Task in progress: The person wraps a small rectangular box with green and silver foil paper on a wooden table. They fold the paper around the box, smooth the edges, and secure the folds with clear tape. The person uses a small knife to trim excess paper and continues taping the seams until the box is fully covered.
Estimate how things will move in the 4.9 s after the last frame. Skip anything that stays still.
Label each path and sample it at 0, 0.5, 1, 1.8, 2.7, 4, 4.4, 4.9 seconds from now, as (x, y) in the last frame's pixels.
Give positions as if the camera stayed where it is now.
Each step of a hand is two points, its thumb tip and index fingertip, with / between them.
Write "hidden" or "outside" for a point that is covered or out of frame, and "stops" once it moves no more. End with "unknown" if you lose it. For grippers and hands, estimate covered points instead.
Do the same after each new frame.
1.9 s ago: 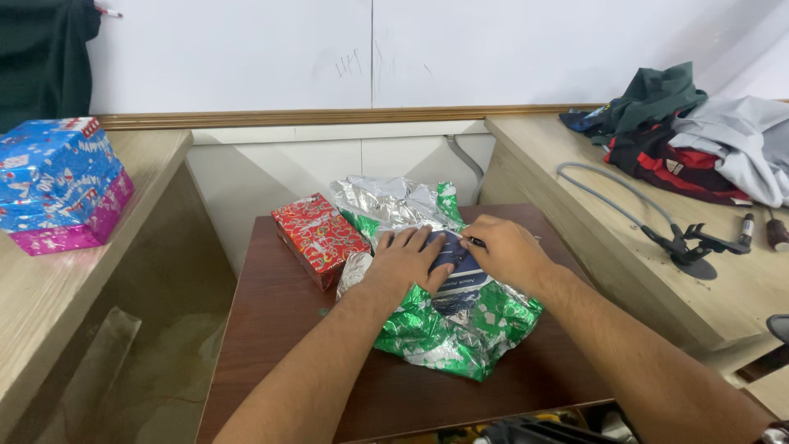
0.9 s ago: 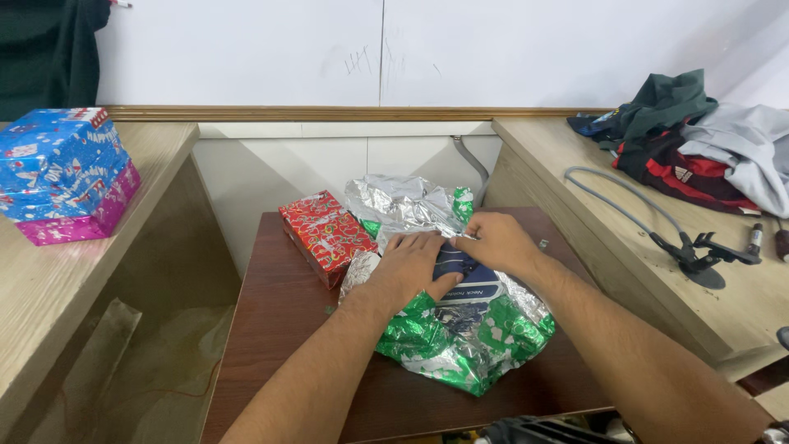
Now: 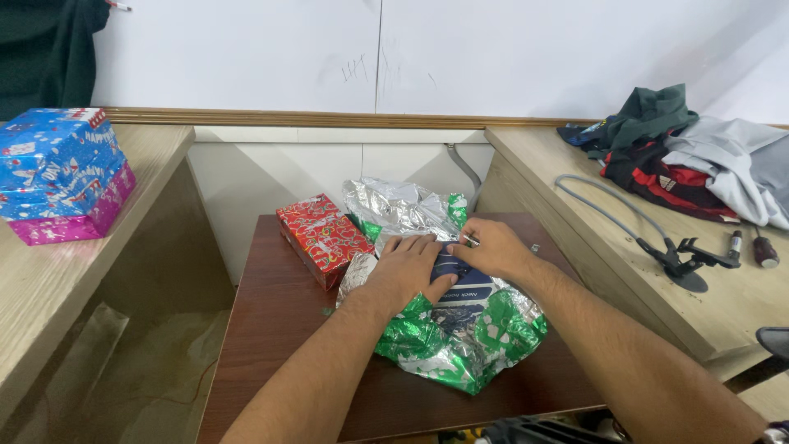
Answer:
small knife: (469, 239) (470, 240) (469, 239) (459, 241) (462, 240) (487, 231) (486, 236) (490, 231)
left hand: (452, 281)/(437, 243) (450, 281)/(437, 242) (451, 280)/(437, 242) (452, 280)/(437, 241) (452, 281)/(436, 243) (453, 282)/(436, 248) (482, 267)/(465, 217) (476, 257)/(459, 213)
right hand: (452, 251)/(466, 246) (454, 251)/(466, 249) (449, 253)/(470, 248) (453, 247)/(458, 246) (451, 245)/(461, 246) (473, 238)/(470, 249) stops

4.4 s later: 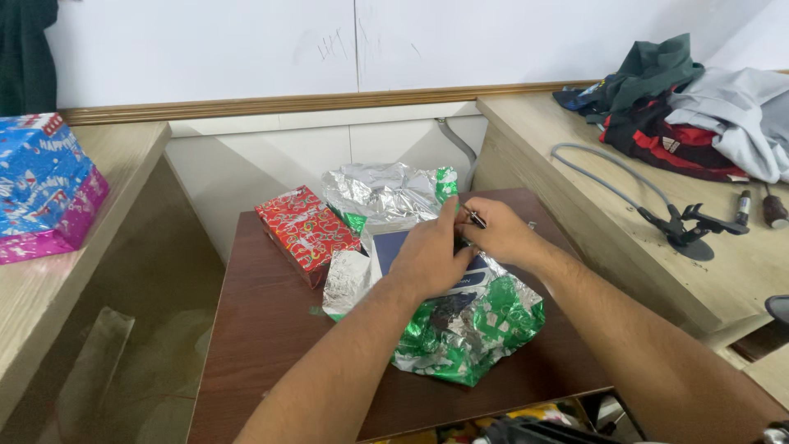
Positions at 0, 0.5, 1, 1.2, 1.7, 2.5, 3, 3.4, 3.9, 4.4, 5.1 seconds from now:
small knife: (475, 218) (478, 213) (470, 210) (472, 209) (473, 209) (504, 197) (528, 186) (490, 194) (478, 194) (478, 194) (480, 201)
left hand: (471, 253)/(450, 201) (464, 243)/(444, 197) (466, 245)/(432, 193) (460, 242)/(429, 196) (456, 241)/(439, 204) (458, 243)/(438, 218) (457, 243)/(440, 221) (466, 238)/(442, 201) (443, 219)/(437, 218) (440, 221)/(445, 229) (442, 231)/(445, 242)
right hand: (459, 231)/(458, 230) (457, 227)/(459, 217) (456, 228)/(458, 218) (451, 227)/(458, 218) (451, 230)/(457, 219) (478, 212)/(486, 205) (493, 191)/(502, 185) (459, 206)/(463, 194) (452, 204)/(452, 196) (462, 208)/(452, 204) (453, 213)/(451, 214)

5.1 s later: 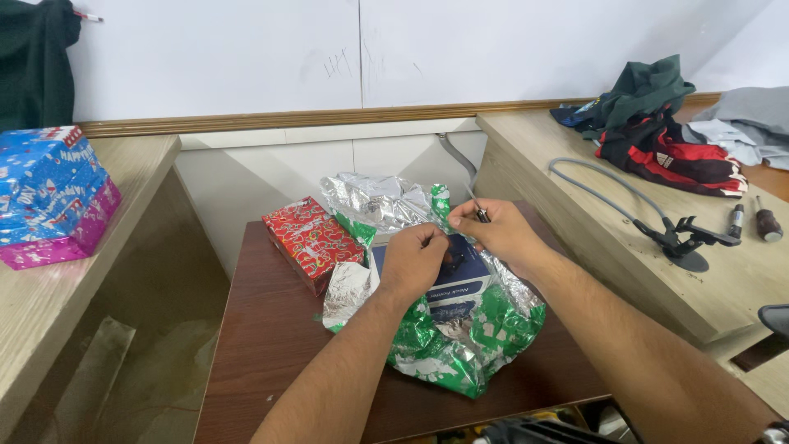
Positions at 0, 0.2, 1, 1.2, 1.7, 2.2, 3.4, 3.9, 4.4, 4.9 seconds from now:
small knife: (480, 211) (497, 206) (513, 236) (512, 237) (507, 238) hidden (519, 256) stops
left hand: (442, 240)/(446, 251) (440, 238)/(444, 247) (446, 245)/(448, 245) (452, 248)/(449, 242) (433, 261)/(420, 239) (424, 255)/(419, 239) (411, 292)/(406, 258) stops
right hand: (454, 222)/(451, 223) (468, 215)/(470, 212) (500, 248)/(495, 243) (498, 251)/(497, 237) (505, 247)/(502, 231) (499, 218)/(491, 204) (434, 266)/(420, 245) (427, 273)/(418, 252) stops

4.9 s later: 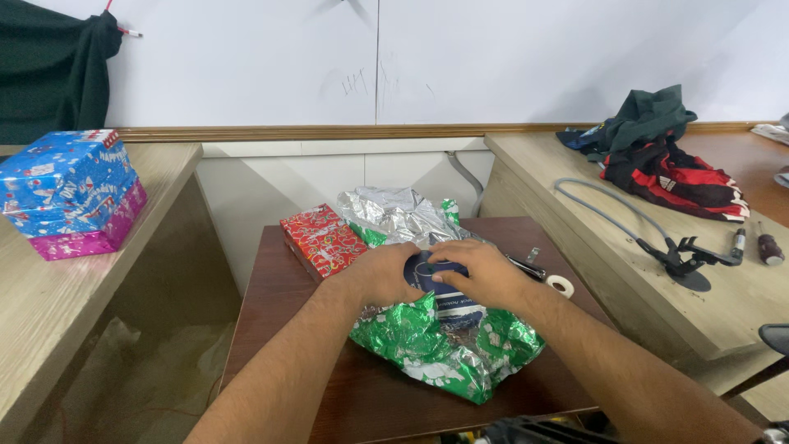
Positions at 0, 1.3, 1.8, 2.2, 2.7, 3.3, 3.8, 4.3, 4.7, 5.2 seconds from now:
left hand: (421, 298)/(416, 263) (420, 300)/(414, 263) (419, 299)/(415, 259) (419, 298)/(415, 257) (420, 299)/(415, 257) (425, 299)/(425, 250) (423, 298)/(422, 246) (420, 301)/(424, 261) stops
right hand: (438, 280)/(433, 263) (436, 260)/(437, 260) (434, 281)/(437, 274) (436, 279)/(440, 273) (441, 259)/(444, 263) (439, 255)/(436, 259) (436, 257)/(439, 260) stops

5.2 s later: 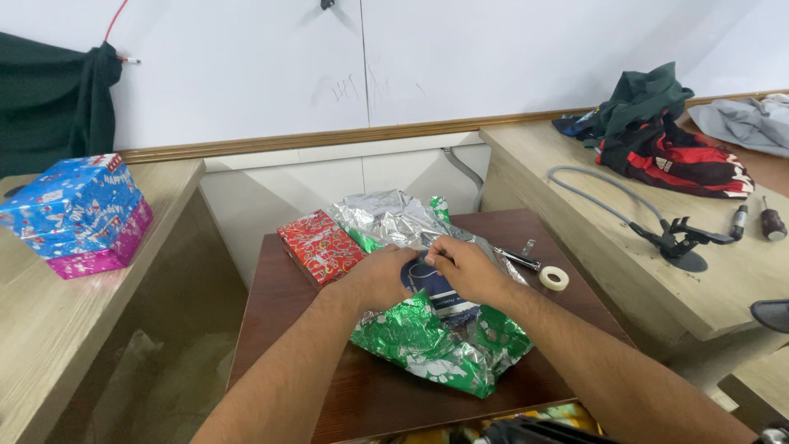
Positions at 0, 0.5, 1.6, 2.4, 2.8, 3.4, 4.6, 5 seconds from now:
dark blue rectangular box: (432, 285) (440, 282) (448, 282) (436, 277) (436, 276) (437, 273) (444, 263) (438, 264)
green and silver foil paper: (434, 303) (438, 303) (448, 303) (440, 302) (438, 298) (440, 296) (443, 279) (442, 279)
left hand: (412, 294)/(419, 257) (405, 290)/(414, 257) (410, 287)/(423, 261) (376, 317)/(382, 259) (390, 310)/(391, 263) (383, 300)/(398, 269) (420, 304)/(410, 268) (413, 304)/(404, 290)
right hand: (429, 259)/(434, 263) (449, 230)/(441, 240) (513, 240)/(506, 236) (462, 307)/(440, 262) (462, 303)/(443, 264) (463, 303)/(443, 261) (469, 290)/(471, 256) (450, 298)/(460, 250)

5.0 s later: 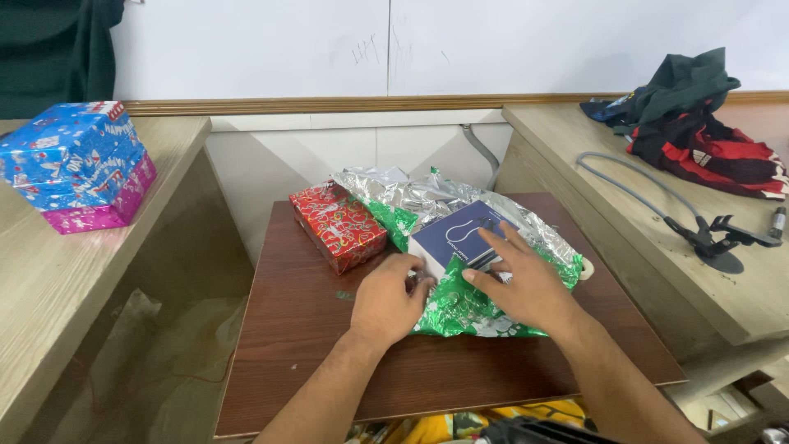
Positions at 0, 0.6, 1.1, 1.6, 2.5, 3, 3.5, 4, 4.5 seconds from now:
left hand: (429, 281)/(421, 267) (432, 288)/(422, 274) (430, 289)/(423, 273) (430, 282)/(420, 274) (432, 282)/(422, 276) (431, 282)/(422, 276) (431, 281)/(421, 274) (430, 282)/(419, 276) (414, 268)/(405, 258)
right hand: (469, 278)/(481, 229) (456, 271)/(480, 242) (453, 270)/(477, 238) (455, 267)/(481, 228) (457, 265)/(480, 241) (457, 262)/(480, 235) (456, 263)/(479, 233) (443, 279)/(484, 221) (462, 284)/(472, 233)

